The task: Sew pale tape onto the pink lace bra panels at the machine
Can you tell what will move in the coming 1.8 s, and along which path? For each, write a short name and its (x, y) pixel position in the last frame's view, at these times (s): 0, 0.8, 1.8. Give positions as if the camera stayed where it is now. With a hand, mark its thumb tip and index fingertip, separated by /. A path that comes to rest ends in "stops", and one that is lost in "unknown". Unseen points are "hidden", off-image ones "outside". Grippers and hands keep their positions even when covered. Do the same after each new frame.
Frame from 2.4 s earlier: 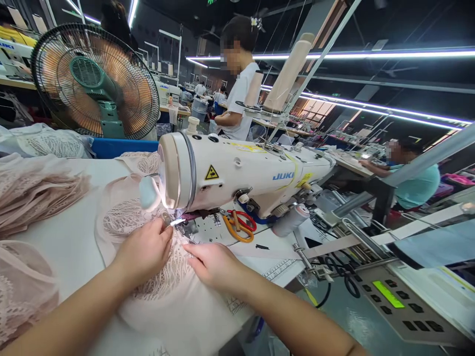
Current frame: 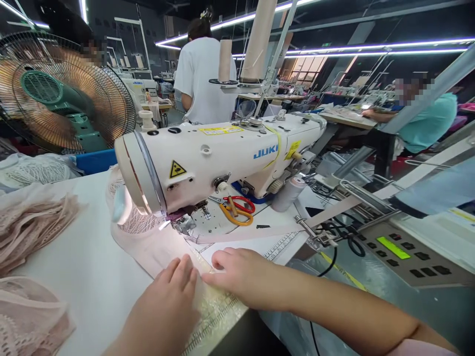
pink lace bra panel: (148, 235) (142, 228) (128, 216)
left hand: (189, 306)/(196, 272) (168, 282)/(186, 262) (150, 251)/(170, 235)
right hand: (226, 285)/(207, 280) (210, 266)/(192, 258) (184, 273)/(184, 242)

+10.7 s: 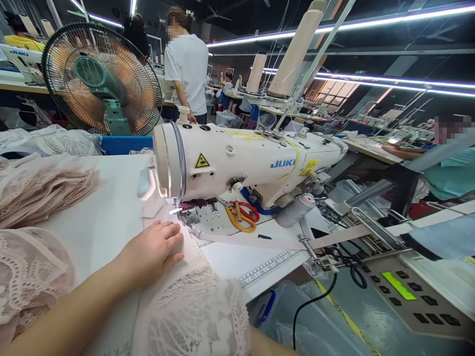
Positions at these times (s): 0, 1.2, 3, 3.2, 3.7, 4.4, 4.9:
pink lace bra panel: (187, 302) (174, 272) (153, 282) (155, 282) (157, 283) (157, 278) (157, 275)
left hand: (181, 252)/(182, 243) (186, 256)/(185, 237) (160, 247)/(167, 253) (172, 256)/(183, 241) (178, 261)/(182, 242) (176, 256)/(185, 261) (172, 248)/(180, 250)

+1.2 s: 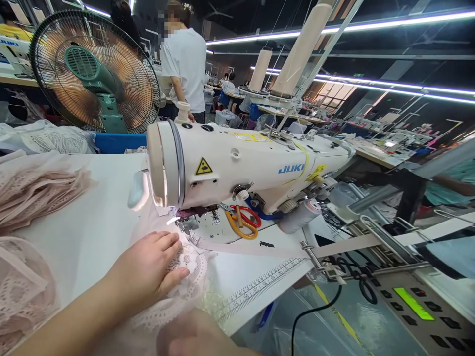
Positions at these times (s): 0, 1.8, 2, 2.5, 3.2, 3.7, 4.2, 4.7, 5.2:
pink lace bra panel: (169, 287) (146, 297) (148, 298) (150, 298) (151, 292) (151, 289) (147, 281) (148, 274) (141, 273)
left hand: (183, 267)/(182, 245) (155, 257)/(162, 264) (168, 267)/(180, 250) (174, 272)/(179, 250) (172, 267)/(182, 272) (168, 257)/(176, 259) (165, 243)/(174, 244) (155, 233)/(166, 233) (167, 247)/(161, 256)
right hand: outside (195, 252)/(186, 246) (193, 260)/(186, 261) (190, 265)/(186, 262) (187, 260)/(187, 260) (187, 256)/(181, 249) (189, 254)/(181, 245) (191, 254)/(183, 248) (203, 267)/(193, 249)

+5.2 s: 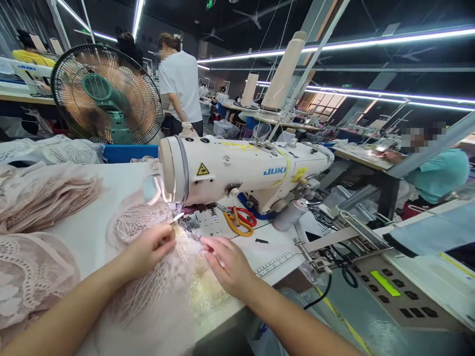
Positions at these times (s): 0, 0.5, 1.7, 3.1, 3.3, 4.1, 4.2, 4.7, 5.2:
pink lace bra panel: (152, 262) (159, 262) (159, 267) (161, 260) (161, 259) (160, 253) (160, 251) (163, 244) (163, 239)
left hand: (174, 241)/(168, 249) (160, 240)/(168, 239) (174, 243)/(162, 245) (169, 237)/(174, 237) (169, 236)/(174, 236) (171, 262)/(164, 241) (166, 287)/(164, 240) (153, 258)/(152, 228) (147, 238)/(146, 207)
right hand: (205, 257)/(196, 242) (192, 269)/(180, 261) (195, 278)/(181, 270) (197, 261)/(187, 246) (197, 260)/(187, 247) (204, 261)/(197, 259) (205, 261)/(195, 255) (197, 253)/(187, 237) (197, 256)/(188, 243)

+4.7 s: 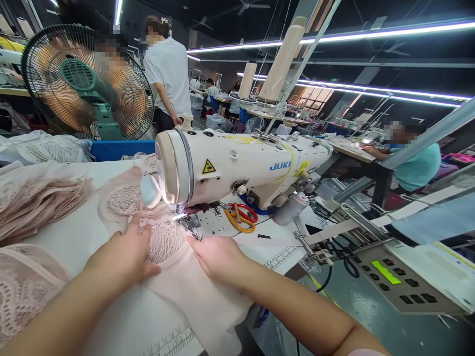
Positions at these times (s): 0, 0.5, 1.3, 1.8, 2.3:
pink lace bra panel: (163, 247) (163, 241) (157, 228) (150, 223) (146, 211)
left hand: (153, 263)/(149, 231) (145, 242)/(142, 208) (144, 217)/(144, 207) (175, 288)/(191, 265) (170, 271)/(184, 256)
right hand: (200, 254)/(188, 238) (200, 257)/(189, 244) (200, 259)/(192, 250) (216, 278)/(208, 275) (206, 267)/(197, 260)

